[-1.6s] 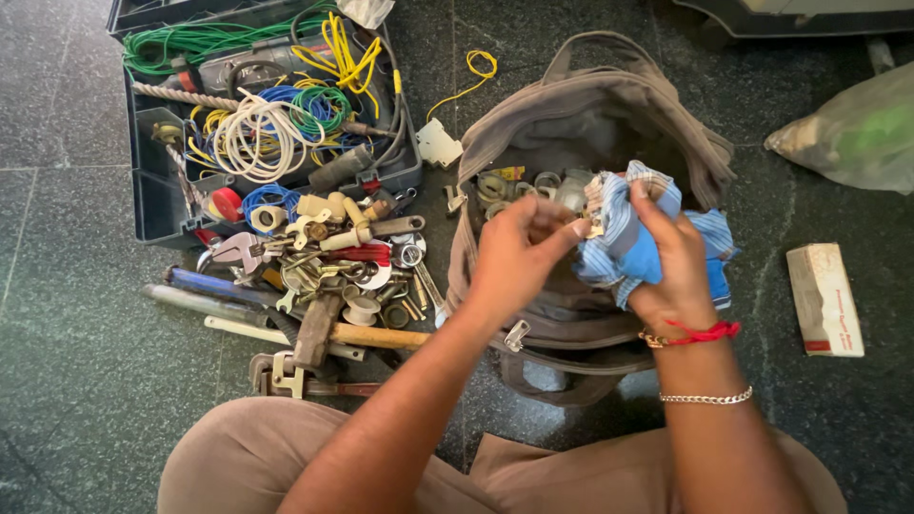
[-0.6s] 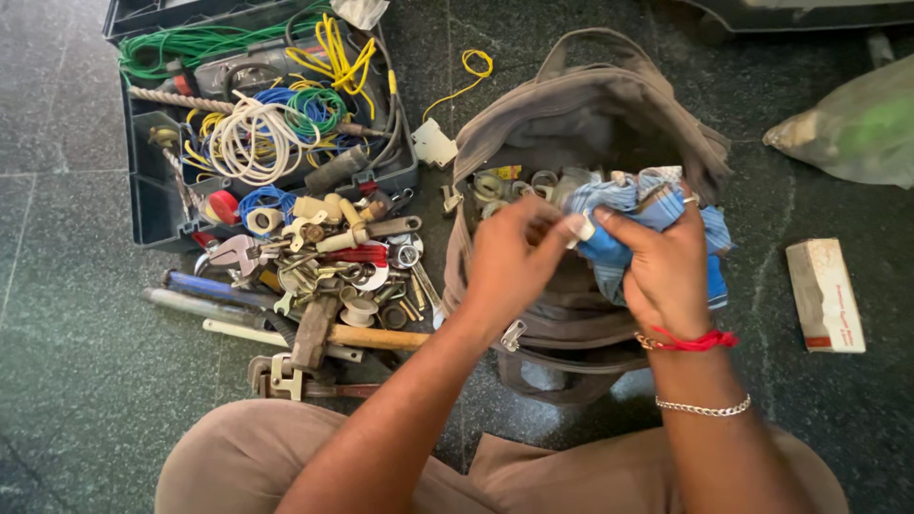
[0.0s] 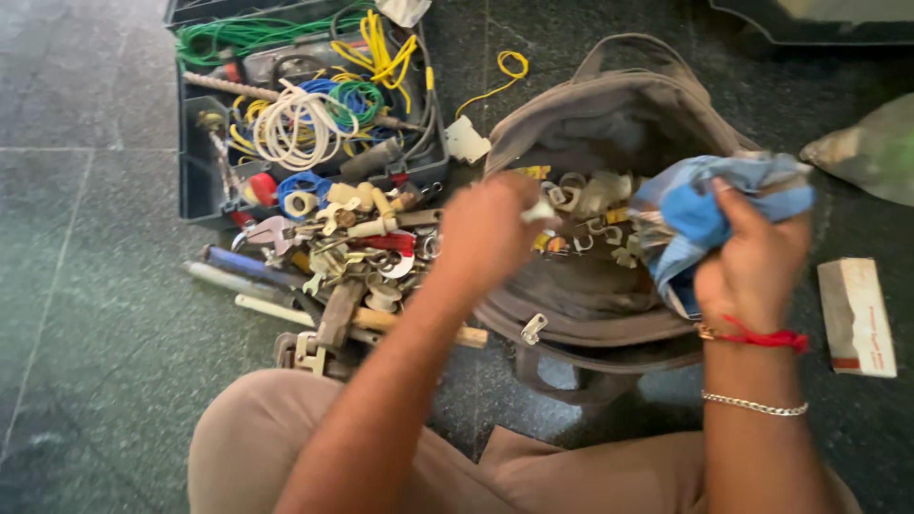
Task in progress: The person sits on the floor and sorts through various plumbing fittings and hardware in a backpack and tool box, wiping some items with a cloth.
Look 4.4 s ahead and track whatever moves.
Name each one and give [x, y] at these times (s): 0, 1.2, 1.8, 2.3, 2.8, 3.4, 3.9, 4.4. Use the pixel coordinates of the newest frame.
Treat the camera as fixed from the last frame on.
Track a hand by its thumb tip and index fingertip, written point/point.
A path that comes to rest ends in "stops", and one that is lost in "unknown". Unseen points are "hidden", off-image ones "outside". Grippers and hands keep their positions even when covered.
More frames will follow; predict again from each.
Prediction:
blue checked cloth: [703, 217] [731, 209] [743, 208] [749, 213] [722, 245] [714, 254] [711, 249] [733, 245]
grey-brown backpack: [614, 214] [614, 214] [614, 214] [626, 217] [632, 212] [631, 213] [634, 211] [643, 207]
left hand: [557, 226]/[535, 208] [529, 217]/[529, 210] [552, 241]/[542, 229] [577, 326]/[572, 295] [563, 310]/[553, 287] [538, 290]/[532, 280] [541, 309]/[528, 289] [518, 286]/[507, 281]
right hand: [720, 183]/[752, 162] [747, 171]/[780, 152] [745, 174]/[764, 161] [742, 176]/[770, 156] [633, 326]/[632, 288] [603, 307]/[598, 273] [609, 309]/[580, 273] [619, 307]/[601, 279]

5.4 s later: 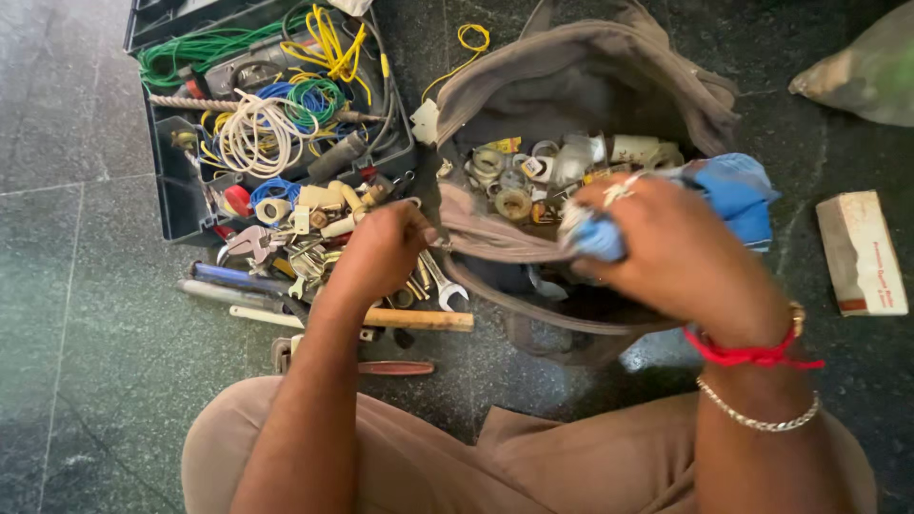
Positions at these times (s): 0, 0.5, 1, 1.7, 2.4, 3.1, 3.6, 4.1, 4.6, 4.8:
blue checked cloth: [707, 203] [679, 218] [704, 216] [752, 199] [765, 203] [760, 205] [767, 206] [761, 203] [771, 200] [731, 162]
grey-brown backpack: [586, 180] [594, 187] [597, 191] [608, 216] [609, 216] [605, 216] [604, 216] [604, 214] [609, 207] [598, 207]
left hand: [434, 234]/[419, 235] [446, 225]/[440, 234] [518, 303]/[508, 279] [534, 364]/[512, 353] [558, 344]/[558, 343] [613, 306]/[615, 301] [607, 284]/[616, 273] [602, 291]/[594, 291] [581, 280]/[575, 273] [572, 268]/[568, 266]
right hand: [570, 259]/[576, 204] [532, 246]/[529, 230] [539, 248]/[544, 223] [617, 211]/[633, 185] [620, 193]/[642, 169] [612, 201]/[637, 176] [615, 205]/[633, 175] [610, 207]/[634, 181] [612, 228]/[635, 172] [673, 180]/[702, 147]

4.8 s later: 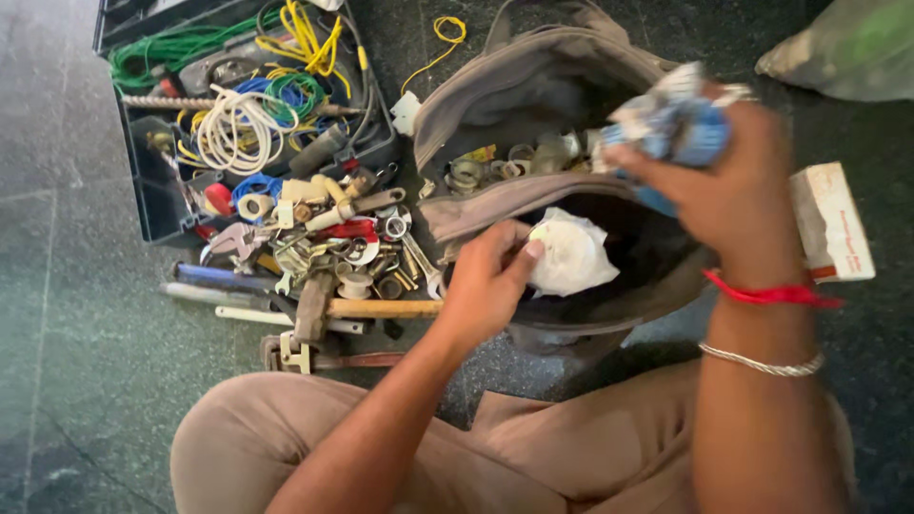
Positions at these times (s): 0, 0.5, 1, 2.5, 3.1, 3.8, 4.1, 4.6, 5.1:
blue checked cloth: [668, 131] [660, 223] [670, 222] [668, 217] [667, 221] [641, 228] [653, 229] [673, 214] [675, 215]
plastic pouch with white disc: [571, 253] [551, 259] [567, 264] [564, 273] [548, 262] [531, 281] [540, 284] [557, 297] [556, 298]
left hand: [539, 248]/[536, 247] [535, 257]/[540, 244] [537, 260]/[543, 258] [547, 264]/[509, 214] [526, 252]/[546, 256] [515, 241]/[560, 241] [538, 257]/[569, 255] [552, 275]/[561, 259] [547, 286]/[565, 269]
right hand: [619, 152]/[643, 120] [575, 276]/[583, 242] [598, 278]/[596, 230] [590, 271]/[592, 254] [555, 274]/[569, 244] [540, 298]/[546, 243] [570, 309]/[582, 269] [595, 296]/[604, 249] [605, 285]/[612, 252]

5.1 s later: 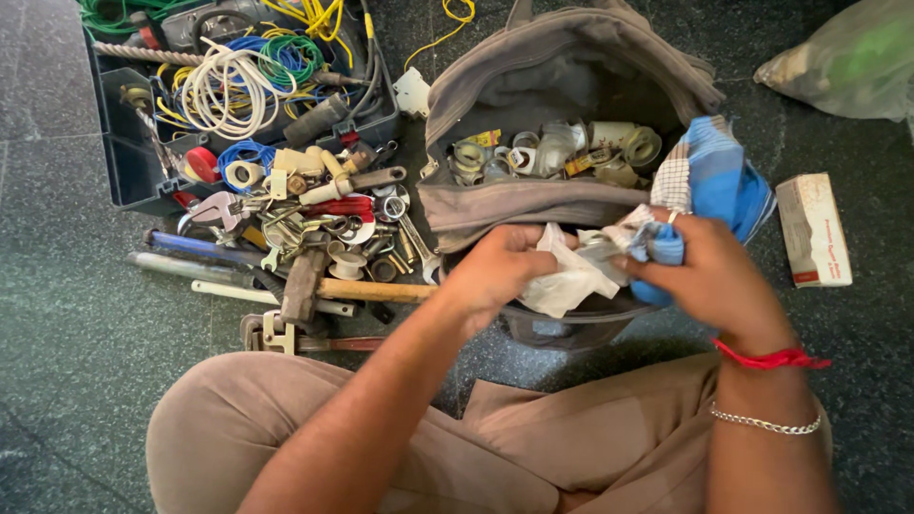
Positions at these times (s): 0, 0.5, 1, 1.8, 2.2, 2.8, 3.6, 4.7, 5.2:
blue checked cloth: [697, 197] [713, 197] [681, 195] [722, 190] [693, 204] [714, 208] [725, 196] [691, 195] [688, 193]
plastic pouch with white disc: [567, 276] [583, 278] [570, 219] [586, 186] [598, 223] [600, 211] [557, 172] [594, 231] [583, 220]
left hand: [560, 262]/[577, 247] [551, 267]/[572, 239] [560, 216]/[570, 173] [556, 209]/[564, 194] [564, 222]/[577, 205] [547, 204]/[552, 196] [542, 196]/[537, 186] [563, 221]/[562, 188] [544, 195]/[554, 191]
right hand: [621, 264]/[627, 232] [693, 198]/[736, 171] [607, 232]/[627, 194] [755, 178]/[755, 157] [683, 204]/[673, 174] [699, 223]/[702, 193] [744, 221]/[757, 187] [663, 227]/[666, 189] [675, 213]/[686, 188]

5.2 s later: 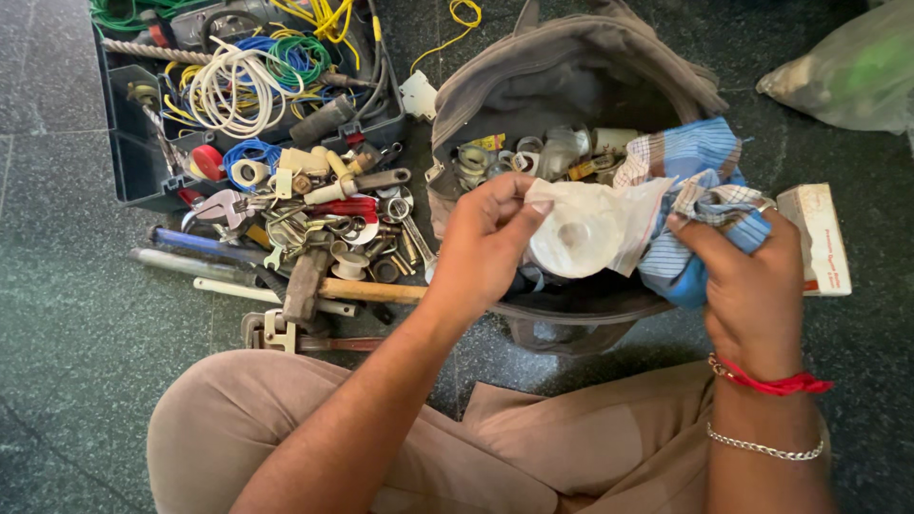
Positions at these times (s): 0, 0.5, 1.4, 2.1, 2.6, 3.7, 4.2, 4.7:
blue checked cloth: [693, 203] [698, 214] [690, 212] [680, 215] [681, 216] [685, 222] stops
plastic pouch with white disc: [588, 227] [584, 213] [592, 213] [600, 225] [595, 224] [597, 224] [596, 226] [604, 242]
left hand: [550, 202]/[560, 199] [533, 192]/[548, 188] [598, 253]/[585, 243] [594, 261]/[590, 253] [598, 270]/[590, 260] [592, 268]/[580, 257] [594, 280]/[585, 268] [594, 291]/[598, 283]
right hand: [679, 223]/[690, 198] [681, 219]/[658, 221] [611, 267]/[619, 254] [618, 263]/[616, 262] [619, 263]/[617, 262] [622, 260]/[614, 258] [615, 273]/[614, 270] [630, 296]/[633, 200]

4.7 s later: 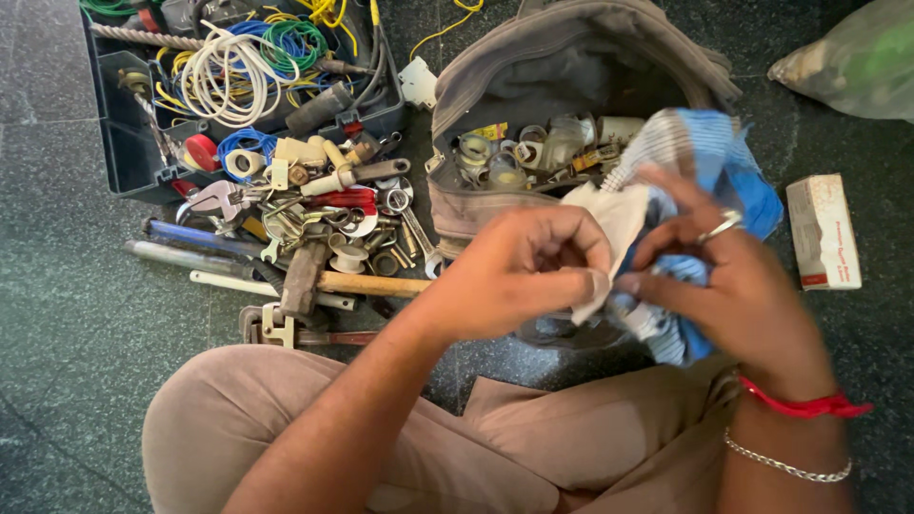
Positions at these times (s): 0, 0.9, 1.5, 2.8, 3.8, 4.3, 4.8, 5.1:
blue checked cloth: [693, 207] [685, 198] [685, 203] [740, 204] [755, 208] [732, 206] [706, 222] [662, 193]
grey-brown backpack: [580, 164] [580, 164] [580, 164] [596, 153] [588, 147] [571, 145] stops
plastic pouch with white disc: [606, 231] [591, 195] [285, 163] [300, 161] stops
round chrome flange: hidden hidden hidden hidden [567, 239] [600, 248] [587, 245] [565, 227]
left hand: [594, 282]/[598, 274] [583, 226]/[575, 213] [308, 146]/[307, 156] [580, 211]/[582, 203] [558, 238]/[554, 203] [555, 264]/[539, 245] [559, 244]/[553, 247] [556, 236]/[552, 237]
right hand: [631, 287]/[636, 189] [623, 234]/[612, 219] [661, 239]/[648, 235] [658, 256]/[664, 231] [663, 261]/[664, 225] [618, 251]/[626, 238] [658, 225]/[646, 220] [646, 211]/[652, 180]

